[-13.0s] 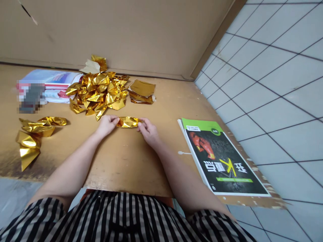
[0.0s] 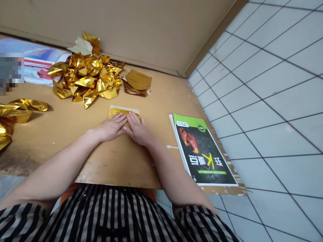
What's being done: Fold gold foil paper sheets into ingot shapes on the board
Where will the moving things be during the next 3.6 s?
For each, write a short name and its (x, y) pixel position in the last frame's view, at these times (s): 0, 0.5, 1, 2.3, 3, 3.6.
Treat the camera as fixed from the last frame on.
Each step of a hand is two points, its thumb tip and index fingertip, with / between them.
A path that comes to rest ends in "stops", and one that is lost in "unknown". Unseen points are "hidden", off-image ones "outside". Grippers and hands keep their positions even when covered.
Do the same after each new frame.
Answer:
left hand: (126, 130)/(129, 118) (128, 128)/(124, 114) (124, 124)/(120, 111) (125, 119)/(122, 109) (123, 120)/(122, 112) (121, 120)/(121, 113)

